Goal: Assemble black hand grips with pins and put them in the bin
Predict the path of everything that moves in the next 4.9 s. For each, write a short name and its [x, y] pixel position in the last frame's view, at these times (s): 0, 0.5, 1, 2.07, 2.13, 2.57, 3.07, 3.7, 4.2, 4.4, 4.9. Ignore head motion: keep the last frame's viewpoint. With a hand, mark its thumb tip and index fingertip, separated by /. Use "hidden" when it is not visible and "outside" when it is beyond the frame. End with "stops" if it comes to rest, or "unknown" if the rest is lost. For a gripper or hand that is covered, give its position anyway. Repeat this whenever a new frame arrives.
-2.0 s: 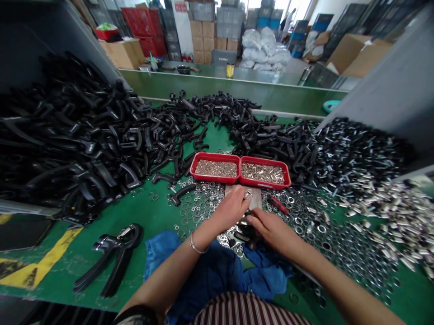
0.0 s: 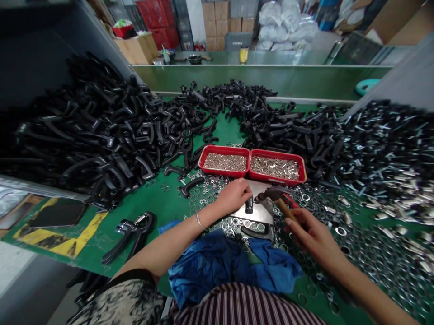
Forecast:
wooden-handled hammer: [302, 233] [292, 229] [300, 237] stops
black grip handle with spring: [245, 202] [246, 203] [249, 206] [256, 213] [257, 214] [274, 244] [269, 223] [257, 210] [258, 214] [260, 212] [261, 230]
black hooked grip handle: hidden hidden hidden [193, 161] [192, 161] [209, 180] [248, 230] [274, 211] [271, 214] [270, 212] [266, 224]
left hand: [252, 193]/[250, 195] [251, 215]/[252, 185] [257, 222]/[250, 189] [204, 156]/[200, 156] [204, 156]/[199, 155] [212, 161]/[212, 157] [250, 226]/[249, 214] [266, 183]/[270, 192] [265, 190]/[267, 196] [265, 190]/[266, 191] [272, 243]/[260, 213]
right hand: [286, 219]/[286, 216] [280, 216]/[273, 201] [267, 211]/[262, 201] [273, 211]/[271, 206] [273, 212]/[270, 206] [276, 220]/[268, 222] [276, 201]/[268, 205] [278, 192]/[277, 195] [268, 194]/[270, 200] [275, 195]/[274, 199] [267, 220]/[260, 218]

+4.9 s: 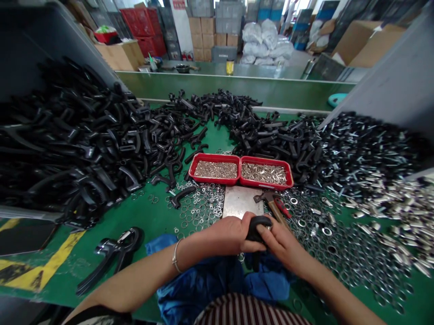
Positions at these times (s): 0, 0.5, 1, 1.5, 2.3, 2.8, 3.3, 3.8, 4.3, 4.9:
wooden-handled hammer: [290, 236] [290, 236] [290, 236] [290, 236] [290, 236] [298, 238] [307, 234] [321, 241] [336, 240] [336, 240]
black grip handle with spring: [255, 237] [235, 215] [235, 215] [235, 215] [238, 222] [244, 221] [245, 216] [245, 213] [233, 204] [238, 212]
black hooked grip handle: [259, 230] [244, 223] [244, 223] [244, 223] [243, 227] [244, 230] [246, 223] [244, 225] [247, 216] [251, 218]
blue cloth: [218, 275] [218, 275] [218, 275] [218, 275] [218, 275] [218, 275] [218, 275] [218, 275] [218, 275] [225, 269]
left hand: [267, 251]/[253, 220] [249, 196]/[242, 190] [253, 169]/[251, 172] [248, 163]/[249, 162] [244, 209]/[241, 211] [251, 223]/[246, 219] [255, 216]/[255, 205] [252, 211]/[257, 196] [238, 208]/[237, 195] [243, 221]/[241, 205]
right hand: [260, 228]/[254, 226] [265, 177]/[265, 179] [258, 170]/[257, 171] [263, 175]/[262, 175] [253, 201]/[253, 199] [279, 220]/[283, 217] [289, 216]/[284, 202] [310, 212]/[301, 211] [256, 251]/[250, 243] [288, 211]/[288, 206]

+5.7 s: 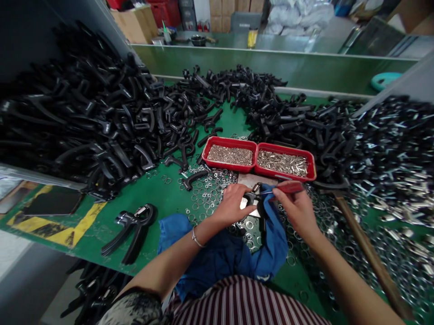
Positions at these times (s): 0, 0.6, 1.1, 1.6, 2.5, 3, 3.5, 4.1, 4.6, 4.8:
wooden-handled hammer: [363, 242] [363, 242] [363, 242] [363, 242] [363, 242] [363, 242] [363, 242] [368, 246] [359, 262] [334, 250]
red-handled tool: [286, 188] [268, 180] [296, 229] [295, 234] stops
left hand: [256, 207]/[252, 192] [256, 208]/[252, 191] [257, 212]/[251, 194] [221, 153]/[221, 153] [222, 148]/[222, 148] [226, 153]/[222, 154] [228, 155]/[231, 153] [258, 195]/[253, 195] [253, 191]/[256, 190] [234, 159]/[234, 159]
right hand: [275, 190]/[279, 187] [257, 186]/[263, 185] [294, 238]/[301, 240] [246, 154]/[248, 158] [268, 193]/[268, 191] [258, 198]/[256, 199] [275, 205]/[270, 196] [346, 227]/[348, 221] [336, 243]/[319, 232] [312, 235]/[300, 221]

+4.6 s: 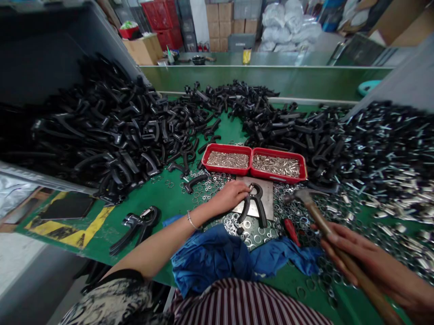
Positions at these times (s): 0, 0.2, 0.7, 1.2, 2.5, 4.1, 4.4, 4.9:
wooden-handled hammer: [337, 246] [313, 233] [299, 220] [300, 228] [305, 225] [305, 243] [306, 247] [320, 252]
black grip handle with spring: [245, 206] [244, 205] [244, 205] [245, 204] [242, 204] [113, 235] [125, 231] [125, 231]
black hooked grip handle: [260, 205] [260, 206] [260, 206] [260, 205] [256, 207] [136, 236] [142, 228] [142, 228]
black grip handle: [195, 181] [195, 181] [195, 181] [195, 181] [195, 181] [195, 181] [194, 180] [174, 182]
left hand: [248, 191]/[252, 190] [230, 163]/[230, 163] [221, 155]/[222, 155] [253, 184]/[252, 184] [257, 189]/[253, 180] [137, 217]/[134, 211] [192, 188]/[187, 186] [179, 188]/[178, 174]
right hand: [322, 233]/[310, 226] [299, 226]/[291, 216] [283, 213]/[278, 207] [289, 214]/[288, 222] [294, 211]/[288, 212] [303, 245]/[299, 232] [301, 245]/[298, 231] [384, 210]/[375, 211]

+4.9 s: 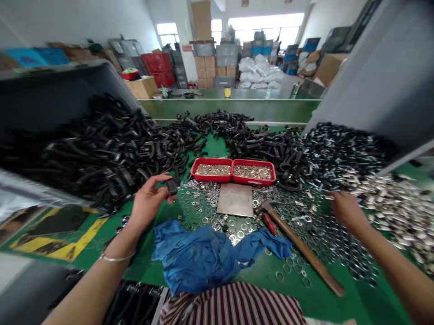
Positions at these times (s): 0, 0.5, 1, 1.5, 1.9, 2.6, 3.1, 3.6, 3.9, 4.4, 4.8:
black grip handle: [168, 187] [183, 214] [176, 186] [180, 187] [220, 198] [225, 204] [228, 195] [227, 197] [237, 209] [189, 214] [191, 193]
metal coil spring: [330, 197] [307, 197] [243, 211] [241, 214] [242, 200] [238, 203] [242, 190] [241, 193] [240, 197] [188, 198] [189, 190]
left hand: [173, 187]/[172, 178] [181, 218]/[186, 204] [182, 194]/[185, 191] [177, 187]/[183, 187] [229, 195]/[230, 195] [235, 205]/[235, 202] [230, 201]/[229, 190] [230, 202]/[230, 193] [241, 216]/[239, 204] [194, 202]/[198, 207] [196, 188]/[200, 191]
right hand: [331, 198]/[327, 200] [302, 197]/[301, 201] [248, 212]/[243, 209] [244, 214]/[240, 213] [242, 199]/[242, 199] [240, 197]/[238, 196] [241, 191]/[242, 188] [239, 194]/[239, 191] [238, 195]/[238, 196] [192, 194]/[192, 196] [209, 187]/[209, 187]

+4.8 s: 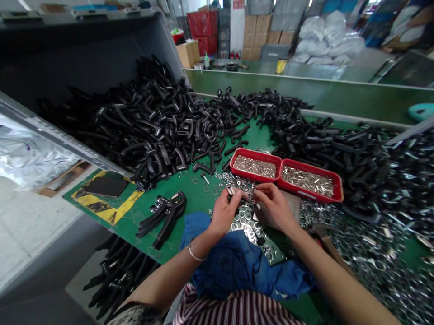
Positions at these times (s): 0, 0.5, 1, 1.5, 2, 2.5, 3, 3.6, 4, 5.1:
wooden-handled hammer: [342, 269] [342, 269] [342, 269] [342, 269] [342, 269] [342, 269] [342, 269] [342, 269] [342, 269] [361, 278]
black grip handle: [234, 198] [269, 209] [264, 208] [279, 198] [281, 205] [283, 209] [283, 210] [283, 216] [282, 217] [269, 207]
metal coil spring: [231, 191] [268, 198] [262, 196] [272, 179] [275, 184] [284, 189] [286, 191] [287, 207] [279, 202] [286, 207]
black-knobbed adjustment screw: hidden hidden hidden [412, 214] [300, 196] [299, 208] [294, 210] [292, 217] [290, 219] [277, 218]
left hand: [241, 192]/[243, 195] [279, 201]/[279, 203] [279, 200]/[279, 206] [290, 179]/[291, 184] [288, 185]/[290, 189] [297, 194]/[296, 197] [297, 195]/[296, 199] [299, 204]/[297, 205] [295, 207]/[293, 210] [297, 174]/[295, 177]
right hand: [253, 191]/[252, 190] [281, 215]/[282, 212] [335, 224]/[329, 219] [412, 217]/[415, 217] [308, 199]/[310, 194] [302, 212]/[303, 210] [302, 205]/[291, 224] [301, 212]/[290, 233] [298, 221]/[296, 233] [344, 272]/[340, 259]

